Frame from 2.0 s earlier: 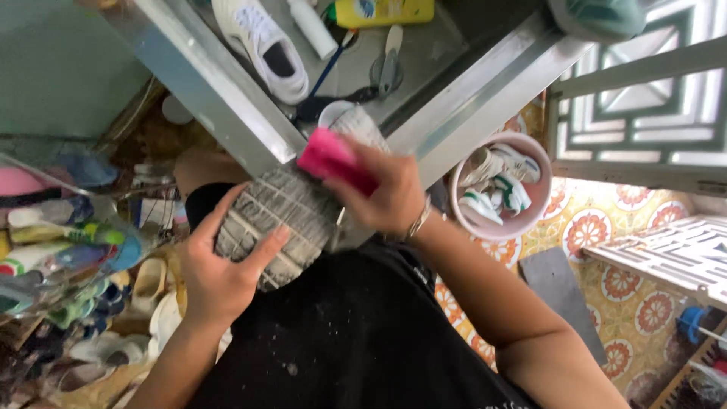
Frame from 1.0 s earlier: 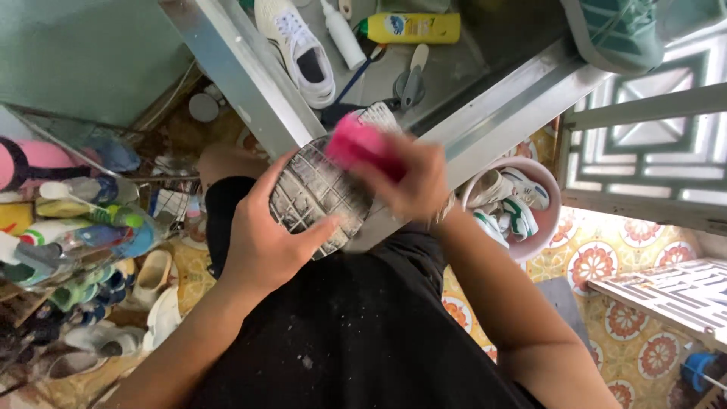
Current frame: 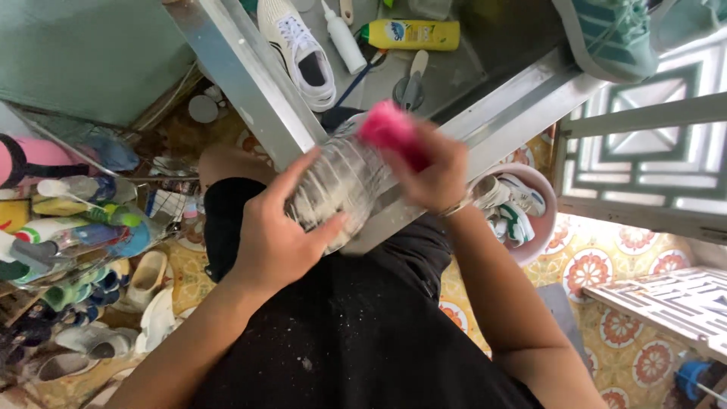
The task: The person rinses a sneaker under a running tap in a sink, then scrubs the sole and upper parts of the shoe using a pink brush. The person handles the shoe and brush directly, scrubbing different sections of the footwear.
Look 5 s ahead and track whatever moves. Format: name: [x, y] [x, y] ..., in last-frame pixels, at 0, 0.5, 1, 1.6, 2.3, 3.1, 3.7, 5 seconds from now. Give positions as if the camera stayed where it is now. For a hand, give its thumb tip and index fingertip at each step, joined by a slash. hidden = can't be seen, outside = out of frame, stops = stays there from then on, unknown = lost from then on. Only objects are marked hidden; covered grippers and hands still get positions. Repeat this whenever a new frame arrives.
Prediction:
grey, white and navy NY sneaker: [338, 180] [343, 132] [336, 156] [326, 149] [344, 130] [345, 127] [355, 126] [351, 138]
pink scrub brush: [394, 135] [406, 172] [274, 5] outside [437, 165] [396, 200] [403, 209] [401, 178]
left hand: [347, 221]/[323, 153] [339, 203]/[343, 160] [341, 233]/[339, 173] [339, 233]/[330, 171] [362, 208]/[355, 154] [369, 206]/[360, 155] [380, 220]/[369, 159] [341, 218]/[348, 174]
right hand: [379, 160]/[389, 143] [387, 191]/[405, 161] [273, 55]/outside outside [420, 177]/[441, 154] [383, 218]/[400, 186] [384, 230]/[397, 201] [390, 196]/[408, 182]

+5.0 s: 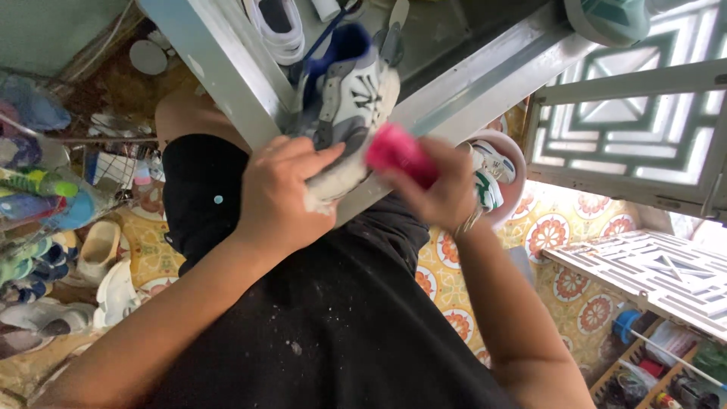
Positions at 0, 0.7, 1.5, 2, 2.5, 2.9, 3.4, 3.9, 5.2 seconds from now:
grey, white and navy NY sneaker: [346, 109] [332, 114] [337, 112] [337, 111] [336, 111] [339, 106] [336, 103] [334, 108] [329, 111]
pink scrub brush: [400, 156] [401, 128] [392, 138] [376, 161] [385, 150] [396, 137] [370, 154] [372, 148] [408, 95]
left hand: [336, 200]/[344, 150] [322, 184]/[322, 136] [327, 178]/[323, 139] [323, 182]/[322, 137] [320, 176]/[321, 138] [323, 180]/[322, 137] [327, 173]/[321, 133] [325, 169]/[322, 137] [306, 173]/[310, 145]
right hand: [388, 174]/[407, 160] [380, 152]/[403, 143] [378, 157]/[397, 130] [373, 172]/[389, 140] [377, 166]/[381, 136] [383, 164]/[392, 138] [364, 172]/[381, 133] [367, 162]/[377, 140] [392, 120]/[414, 101]

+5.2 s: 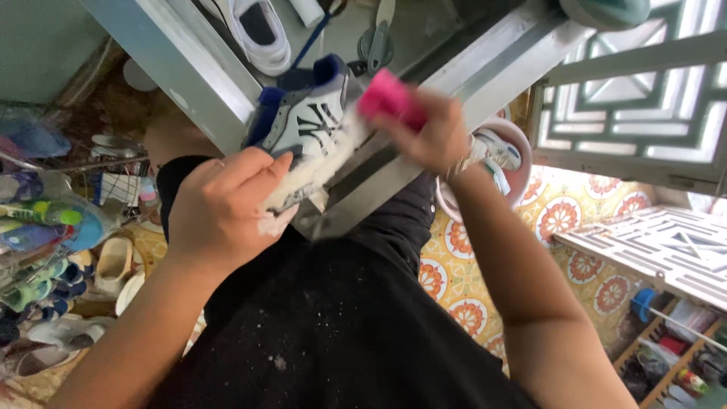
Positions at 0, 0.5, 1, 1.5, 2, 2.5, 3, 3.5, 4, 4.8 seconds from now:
grey, white and navy NY sneaker: [307, 133] [308, 133] [308, 132] [310, 131] [313, 131] [317, 127] [316, 127] [317, 124] [320, 124] [308, 147]
pink scrub brush: [391, 102] [377, 119] [375, 141] [392, 118] [403, 109] [373, 155] [361, 164] [400, 125] [378, 146] [380, 138]
left hand: [290, 198]/[290, 170] [294, 201]/[291, 161] [296, 196]/[292, 158] [298, 199]/[293, 156] [301, 191]/[294, 156] [302, 199]/[297, 156] [305, 193]/[299, 155] [307, 193]/[302, 163] [298, 189]/[297, 169] [291, 220]/[290, 180]
right hand: [377, 130]/[398, 108] [365, 135]/[380, 110] [375, 148]/[393, 123] [381, 140]/[393, 120] [381, 139]/[386, 121] [367, 170]/[384, 144] [359, 173]/[372, 153] [375, 152]/[385, 136] [368, 165]/[380, 144] [375, 152]/[389, 130]

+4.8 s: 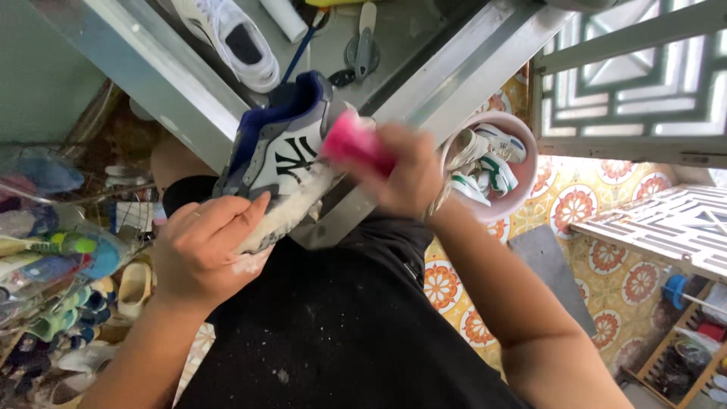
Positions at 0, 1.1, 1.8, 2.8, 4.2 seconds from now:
grey, white and navy NY sneaker: [284, 162] [284, 158] [275, 160] [221, 132] [230, 167]
pink scrub brush: [357, 145] [387, 119] [405, 114] [389, 141] [375, 166]
left hand: [274, 235]/[269, 196] [269, 230]/[263, 189] [238, 219]/[229, 181] [310, 173]/[331, 70] [322, 189]/[330, 90]
right hand: [353, 160]/[365, 136] [368, 143]/[383, 127] [388, 116]/[398, 109] [373, 151]/[378, 123] [369, 188]/[384, 166]

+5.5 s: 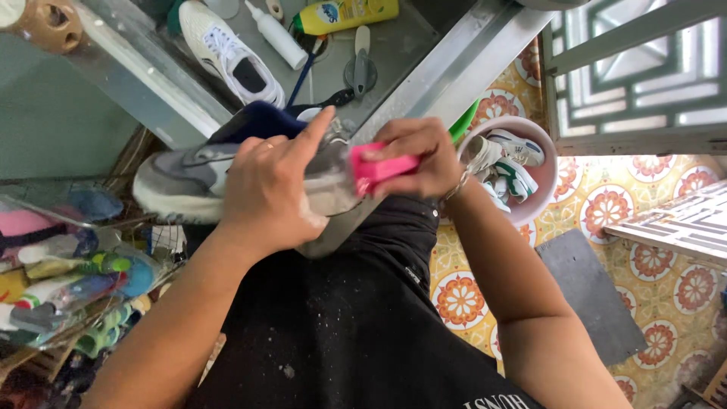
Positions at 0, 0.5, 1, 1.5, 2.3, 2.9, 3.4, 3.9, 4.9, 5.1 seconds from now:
grey, white and navy NY sneaker: [233, 168] [246, 126] [240, 152] [260, 122] [308, 134] [309, 135] [296, 133] [249, 131] [224, 162] [215, 164]
pink scrub brush: [382, 168] [379, 82] [375, 84] [371, 86] [400, 123] [403, 139] [381, 158] [325, 195] [312, 188] [299, 222]
left hand: [326, 209]/[330, 110] [284, 185]/[217, 80] [278, 216]/[202, 117] [314, 176]/[229, 65] [355, 194]/[327, 75] [360, 197]/[332, 78] [351, 204]/[311, 87] [320, 214]/[261, 104] [293, 235]/[221, 176] [284, 235]/[194, 176]
right hand: [373, 208]/[365, 174] [365, 116]/[377, 78] [321, 129]/[323, 118] [379, 104]/[375, 59] [370, 135]/[398, 94] [376, 141]/[397, 107] [361, 166]/[376, 134] [322, 183]/[339, 139] [302, 202]/[312, 170] [299, 206]/[308, 176]

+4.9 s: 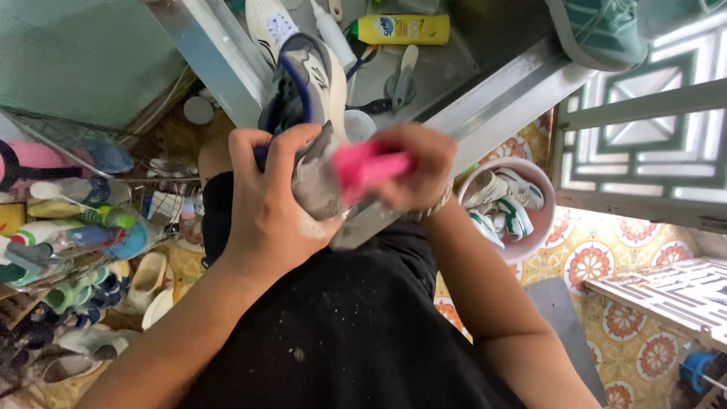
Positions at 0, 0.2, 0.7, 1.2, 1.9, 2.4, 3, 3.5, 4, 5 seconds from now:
grey, white and navy NY sneaker: [307, 123] [299, 122] [298, 126] [303, 126] [307, 169] [317, 168] [329, 166] [336, 162] [331, 163] [304, 206]
pink scrub brush: [369, 168] [349, 198] [357, 183] [368, 155] [404, 130] [371, 167] [376, 168] [380, 185] [381, 167] [390, 167]
left hand: [344, 208]/[309, 133] [336, 206]/[286, 127] [332, 207]/[285, 146] [332, 203]/[285, 147] [311, 253]/[262, 194] [314, 256]/[275, 189] [322, 254]/[289, 183] [325, 255]/[295, 181] [326, 252]/[294, 168] [285, 300]/[262, 204]
right hand: [358, 179]/[372, 152] [354, 182]/[366, 157] [350, 181]/[370, 157] [353, 172]/[367, 149] [399, 135]/[412, 107] [357, 194]/[369, 170] [372, 188]/[382, 158] [371, 194]/[380, 165] [368, 193]/[376, 167] [377, 187]/[392, 166]

